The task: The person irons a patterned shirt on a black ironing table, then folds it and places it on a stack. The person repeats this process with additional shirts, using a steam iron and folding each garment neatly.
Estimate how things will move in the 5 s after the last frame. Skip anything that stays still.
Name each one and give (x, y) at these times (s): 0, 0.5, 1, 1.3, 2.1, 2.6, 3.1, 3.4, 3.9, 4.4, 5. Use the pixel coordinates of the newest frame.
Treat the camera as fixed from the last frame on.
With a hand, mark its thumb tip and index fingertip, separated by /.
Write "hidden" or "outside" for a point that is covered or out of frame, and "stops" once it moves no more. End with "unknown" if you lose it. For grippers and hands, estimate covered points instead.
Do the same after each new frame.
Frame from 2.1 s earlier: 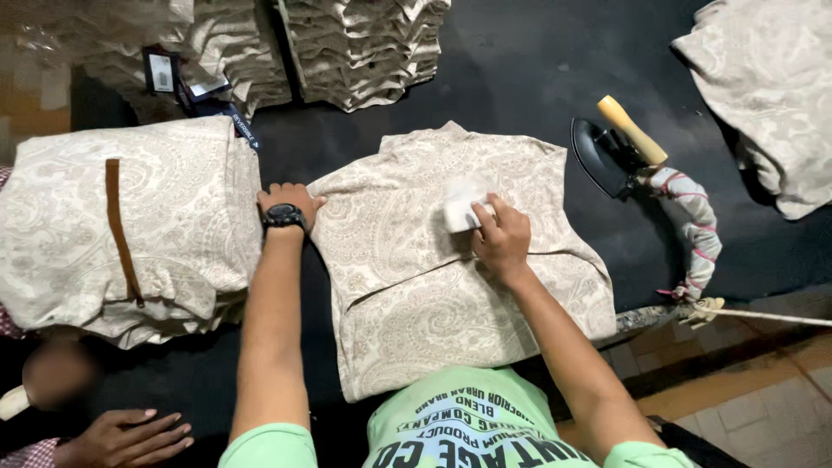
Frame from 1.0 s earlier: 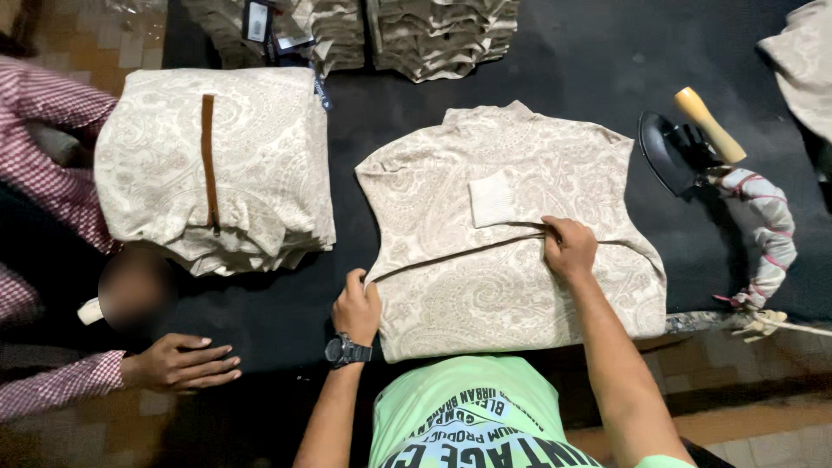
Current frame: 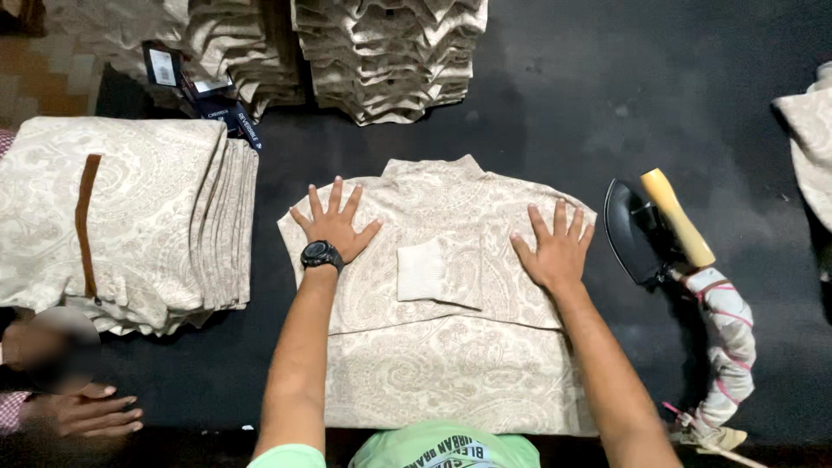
beige paisley zip-neck shirt: (442, 292) (445, 283) (447, 289) (465, 291) (413, 310) (416, 291) (430, 301) (444, 283) (418, 299) (451, 292) (465, 285)
left hand: (378, 227)/(356, 191) (393, 263)/(374, 220) (468, 281)/(477, 249) (568, 303)/(560, 282) (464, 251)/(464, 253) (500, 292)/(489, 260) (359, 383)/(322, 382) (355, 382)/(352, 381) (306, 310)/(294, 306) (414, 249)/(410, 242) (433, 250)/(413, 209)
right hand: (513, 240)/(532, 208) (561, 334)/(569, 309) (607, 416)/(638, 419) (618, 408)/(619, 412) outside (511, 423)/(521, 416) (513, 433)/(519, 420) (450, 464)/(448, 442) (353, 422)/(360, 418) (431, 440)/(429, 426) (467, 417)/(470, 414)

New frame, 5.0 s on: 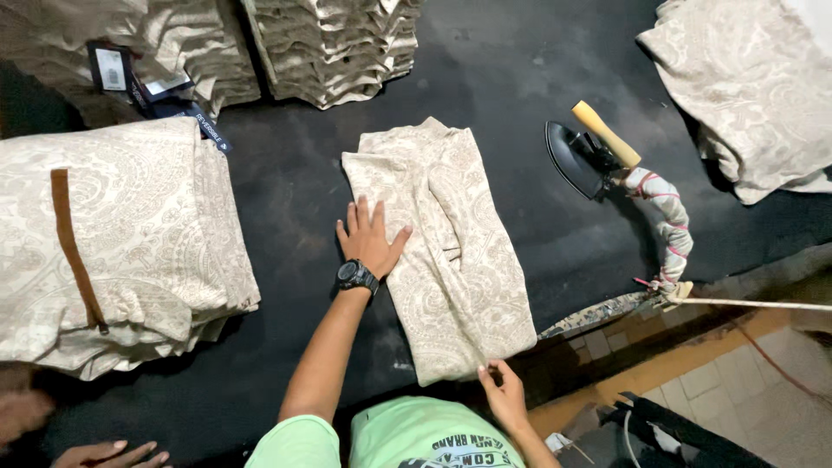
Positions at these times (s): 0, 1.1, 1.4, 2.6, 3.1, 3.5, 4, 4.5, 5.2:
beige paisley zip-neck shirt: (442, 254) (445, 253) (442, 253) (434, 251) (447, 264) (448, 263) (445, 260) (431, 251) (433, 273)
left hand: (409, 229)/(377, 200) (416, 203)/(390, 176) (411, 291)/(389, 280) (408, 371)/(403, 374) (413, 375)/(406, 381) (413, 376)/(408, 383) (417, 379)/(407, 380) (427, 383)/(415, 375) (432, 414)/(414, 396)
right hand: (480, 370)/(480, 367) (485, 358)/(491, 360) (483, 355)/(491, 356) (514, 332)/(516, 330) (476, 329)/(473, 321) (448, 300)/(447, 308) (493, 337)/(496, 330) (504, 345)/(501, 340) (514, 381)/(522, 348)

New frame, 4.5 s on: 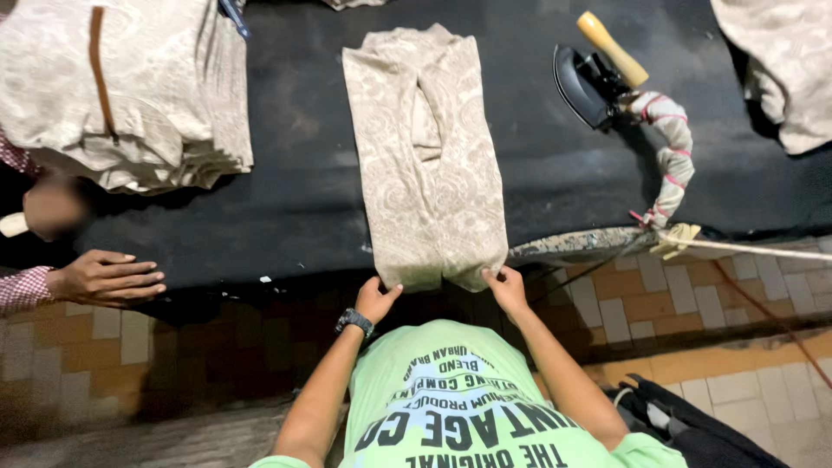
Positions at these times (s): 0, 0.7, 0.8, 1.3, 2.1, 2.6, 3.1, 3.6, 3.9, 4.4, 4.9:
beige paisley zip-neck shirt: (426, 162) (430, 172) (433, 171) (420, 148) (301, 90) (324, 17) (389, 35) (394, 46) (371, 38) (366, 73) (378, 79)
left hand: (400, 287)/(393, 280) (396, 311)/(385, 295) (394, 286)/(390, 274) (386, 245)/(388, 258) (342, 274)/(347, 260) (359, 153)/(361, 129) (345, 86)/(340, 75) (348, 77)/(340, 67) (363, 147)/(361, 155) (366, 169)/(367, 178) (372, 200)/(372, 205)
right hand: (483, 268)/(483, 266) (481, 298)/(498, 271) (490, 272)/(484, 264) (492, 238)/(488, 242) (524, 260)/(518, 240) (524, 144)/(531, 126) (451, 75)/(458, 57) (451, 76)/(462, 65) (474, 135)/(473, 142) (490, 156)/(494, 154) (512, 180)/(515, 175)

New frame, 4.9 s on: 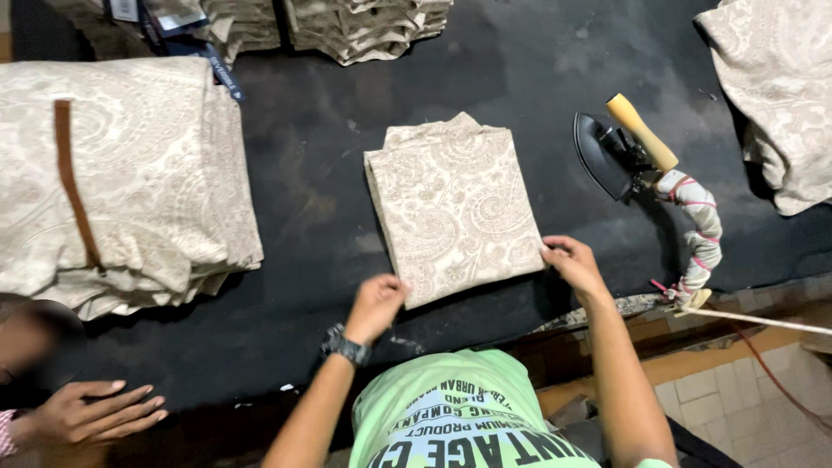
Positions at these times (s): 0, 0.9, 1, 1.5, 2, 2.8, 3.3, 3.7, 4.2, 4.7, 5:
beige paisley zip-neck shirt: (454, 211) (454, 182) (454, 183) (444, 197) (443, 236) (442, 242) (442, 242) (442, 242) (450, 205) (478, 131) (420, 199)
black steam iron with wooden handle: (619, 151) (619, 151) (619, 151) (623, 145) (433, 151) (488, 199) (514, 211) (576, 241) (609, 187) stops
left hand: (406, 287)/(403, 288) (363, 155)/(355, 157) (365, 154)/(359, 157) (440, 265)/(430, 270) (436, 278)/(438, 282) (411, 303)/(405, 294) (396, 300)/(393, 293) (407, 281)/(398, 271) (377, 160)/(357, 165) (341, 176)/(338, 145) (327, 263)/(324, 246)
right hand: (541, 250)/(541, 241) (492, 127)/(497, 132) (491, 130)/(498, 130) (634, 142)/(648, 134) (440, 151)/(453, 124) (505, 215)/(519, 182) (526, 225)/(538, 193) (577, 239)/(603, 230) (495, 144)/(512, 141) (544, 129)/(550, 112) (496, 248)/(496, 224)

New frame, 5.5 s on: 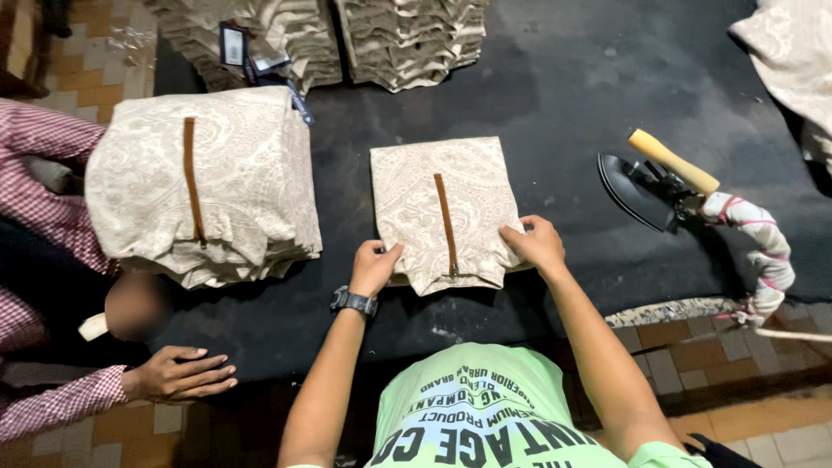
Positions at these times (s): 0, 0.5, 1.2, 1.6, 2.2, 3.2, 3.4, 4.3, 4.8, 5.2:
black steam iron with wooden handle: (650, 183) (650, 183) (650, 183) (650, 183) (650, 183) (653, 174) (651, 183) (405, 161) (453, 179) (487, 168)
left hand: (401, 243)/(390, 247) (392, 217)/(380, 238) (404, 238)/(405, 243) (410, 266)/(384, 243) (384, 153)/(378, 165) (399, 249)/(377, 241) (403, 279)/(393, 283) (397, 283)/(399, 283) (392, 280)/(380, 270) (391, 280)/(378, 272)
right hand: (504, 231)/(521, 227) (497, 203)/(507, 208) (504, 211)/(507, 208) (509, 247)/(523, 217) (493, 148)/(504, 155) (674, 180)/(700, 161) (673, 183)/(691, 171) (415, 180)/(427, 148) (467, 205)/(465, 162) (494, 191)/(501, 152)

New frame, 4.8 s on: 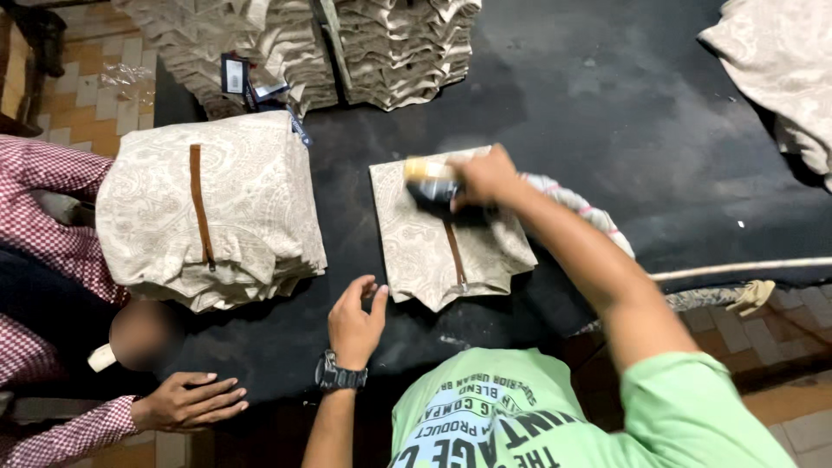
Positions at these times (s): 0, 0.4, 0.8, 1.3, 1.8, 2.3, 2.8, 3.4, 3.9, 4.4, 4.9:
beige paisley zip-neck shirt: (450, 226) (450, 226) (450, 226) (450, 226) (422, 238) (412, 234) (413, 233) (406, 233) (404, 243) (61, 357) (155, 183)
black steam iron with wooden handle: (439, 186) (472, 174) (527, 237) (595, 195) stops
left hand: (383, 288)/(370, 278) (382, 289)/(368, 281) (405, 271)/(386, 251) (411, 248)/(384, 227) (402, 232)/(376, 214) (398, 215)/(381, 225) (388, 209)/(384, 229) (391, 216)/(383, 229) (393, 218)/(396, 229) (283, 225)/(269, 189) (68, 176)/(94, 190)
right hand: (454, 211)/(450, 170) (479, 197)/(485, 159) (535, 259)/(546, 225) (490, 239)/(511, 216) (488, 225)/(507, 213) (494, 207)/(508, 203) (497, 203)/(499, 210) (504, 202)/(499, 209) (494, 212)/(491, 214) (456, 202)/(446, 179) (247, 171)/(267, 149)

